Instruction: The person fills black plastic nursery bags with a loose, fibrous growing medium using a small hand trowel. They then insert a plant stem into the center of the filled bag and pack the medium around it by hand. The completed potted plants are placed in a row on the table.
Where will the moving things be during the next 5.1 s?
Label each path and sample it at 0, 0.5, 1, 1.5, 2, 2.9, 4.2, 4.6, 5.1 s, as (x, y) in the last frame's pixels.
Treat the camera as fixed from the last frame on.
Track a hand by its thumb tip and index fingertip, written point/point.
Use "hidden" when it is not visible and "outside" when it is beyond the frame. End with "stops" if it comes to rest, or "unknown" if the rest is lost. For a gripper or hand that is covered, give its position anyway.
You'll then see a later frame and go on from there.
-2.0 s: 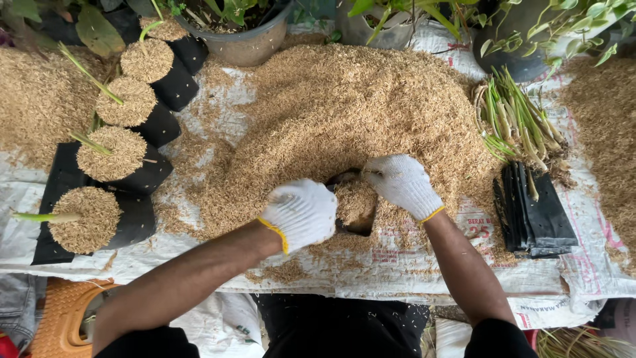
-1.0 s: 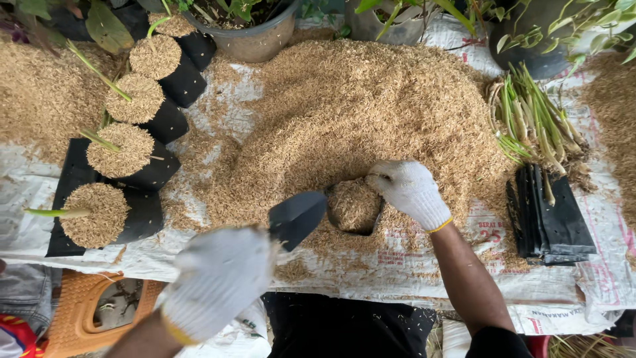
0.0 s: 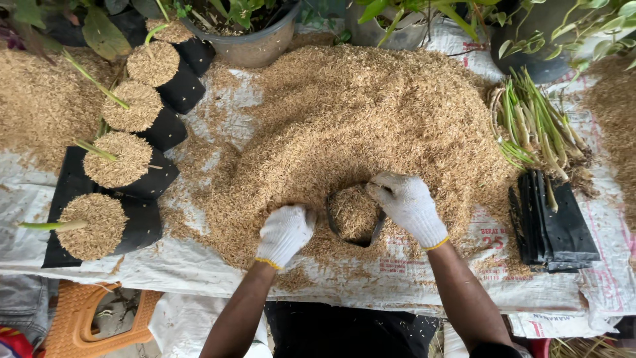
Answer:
black hand trowel: (307, 220) (314, 205) (323, 188) (326, 214) (343, 209) (328, 214) (394, 174) (436, 208) (394, 195)
black plastic nursery bag: (355, 215) (357, 215) (360, 217) (366, 222) (361, 217) (360, 216) (367, 229) (367, 219) (360, 215)
left hand: (314, 214)/(302, 222) (313, 203)/(299, 214) (315, 202)/(296, 212) (311, 226)/(289, 235) (328, 216)/(304, 226) (307, 235)/(298, 232) (367, 199)/(347, 212) (344, 202)/(337, 182) (346, 190)/(341, 177)
right hand: (372, 190)/(370, 187) (375, 190)/(374, 183) (377, 192)/(377, 185) (389, 200)/(394, 202) (389, 196)/(393, 198) (389, 196)/(389, 193) (380, 220)/(366, 170) (369, 207)/(364, 182) (364, 189)/(361, 189)

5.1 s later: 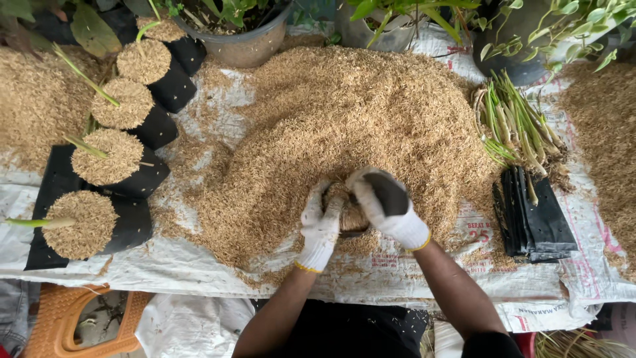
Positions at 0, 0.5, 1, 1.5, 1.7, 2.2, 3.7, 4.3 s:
black hand trowel: (384, 191) (363, 211) (384, 198) (392, 186) (380, 193) (374, 181) (408, 192) (370, 181)
left hand: (337, 187)/(332, 175) (335, 188)/(343, 181) (351, 174)/(356, 170) (354, 182)/(357, 176) (356, 176)/(354, 179) (349, 180)/(349, 178) (362, 183)/(365, 171) (351, 170)/(350, 168)
right hand: (355, 186)/(352, 187) (356, 199)/(363, 202) (348, 196)/(353, 171) (347, 187)/(349, 169) (344, 185)/(345, 169) (341, 180)/(339, 174) (371, 199)/(371, 180) (343, 180)/(341, 167)

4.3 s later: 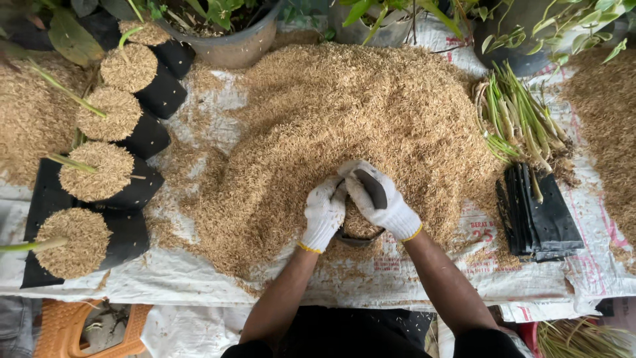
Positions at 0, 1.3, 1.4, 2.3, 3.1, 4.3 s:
black hand trowel: (371, 189) (379, 180) (403, 185) (377, 178) (381, 193) (378, 192)
left hand: (351, 174)/(350, 172) (336, 182)/(341, 178) (346, 190)/(350, 180) (335, 180)/(339, 176) (346, 172)/(347, 172) (334, 182)/(337, 179)
right hand: (342, 188)/(340, 175) (344, 185)/(341, 177) (361, 184)/(355, 171) (339, 188)/(335, 179) (345, 188)/(339, 180) (342, 182)/(340, 180)

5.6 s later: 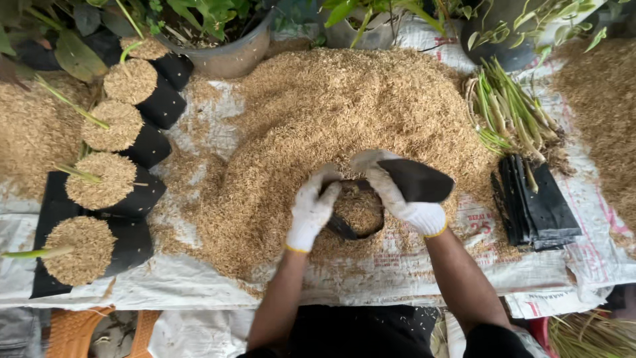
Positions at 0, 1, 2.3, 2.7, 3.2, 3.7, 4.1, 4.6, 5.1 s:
black hand trowel: (407, 179) (381, 178) (402, 192) (379, 183) (407, 170) (387, 184) (368, 178) (392, 181) (367, 182)
left hand: (345, 186)/(343, 173) (339, 184)/(340, 173) (354, 186)/(358, 175) (348, 173)/(349, 168) (342, 179)/(342, 170) (350, 177)/(350, 172) (327, 179)/(333, 171) (353, 176)/(356, 172) (333, 171)/(334, 167)
right hand: (356, 183)/(356, 169) (331, 191)/(326, 180) (364, 188)/(355, 180) (345, 178)/(341, 166) (343, 172)/(341, 165) (359, 187)/(363, 163) (342, 173)/(332, 169) (359, 175)/(364, 157) (330, 176)/(331, 165)

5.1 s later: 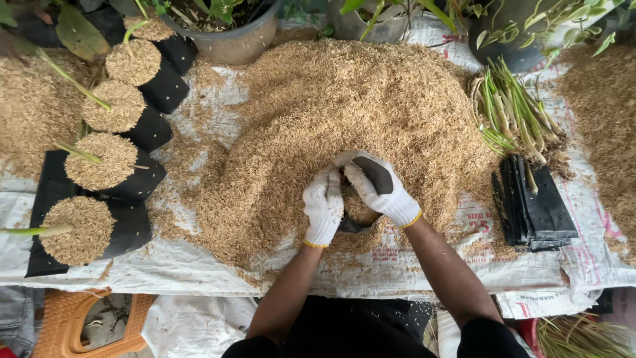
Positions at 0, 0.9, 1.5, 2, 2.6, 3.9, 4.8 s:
black hand trowel: (374, 174) (379, 166) (398, 169) (380, 163) (399, 166) (443, 132) (371, 286)
black plastic nursery bag: (358, 207) (357, 201) (363, 201) (357, 202) (359, 200) (370, 209) (367, 194)
left hand: (339, 162)/(340, 158) (349, 160)/(350, 159) (357, 173)/(361, 163) (345, 158)/(349, 155) (358, 173)/(359, 164) (385, 174)/(375, 159) (359, 188)/(361, 177)
right hand: (337, 166)/(338, 155) (349, 161)/(345, 157) (365, 161)/(363, 155) (350, 156)/(347, 155) (354, 163)/(356, 153) (401, 140)/(397, 126) (393, 307)/(399, 307)

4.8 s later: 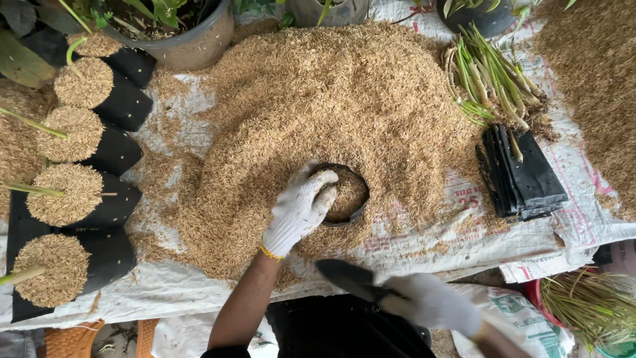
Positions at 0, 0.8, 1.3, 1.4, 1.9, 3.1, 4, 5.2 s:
black hand trowel: (362, 284) (389, 247) (396, 195) (395, 195) (408, 178) (357, 173) (390, 203) (394, 178)
left hand: (332, 189)/(332, 177) (321, 185)/(326, 167) (328, 193)/(330, 171) (328, 197)/(327, 175) (332, 206)/(322, 177) (340, 218)/(308, 168) (321, 196)/(312, 169) (320, 189)/(306, 165)
right hand: (385, 304)/(392, 302) (407, 264)/(417, 265) (391, 209)/(404, 208) (392, 206)/(404, 204) (412, 195)/(420, 192) (377, 188)/(393, 174) (419, 218)/(442, 214) (405, 200)/(412, 189)

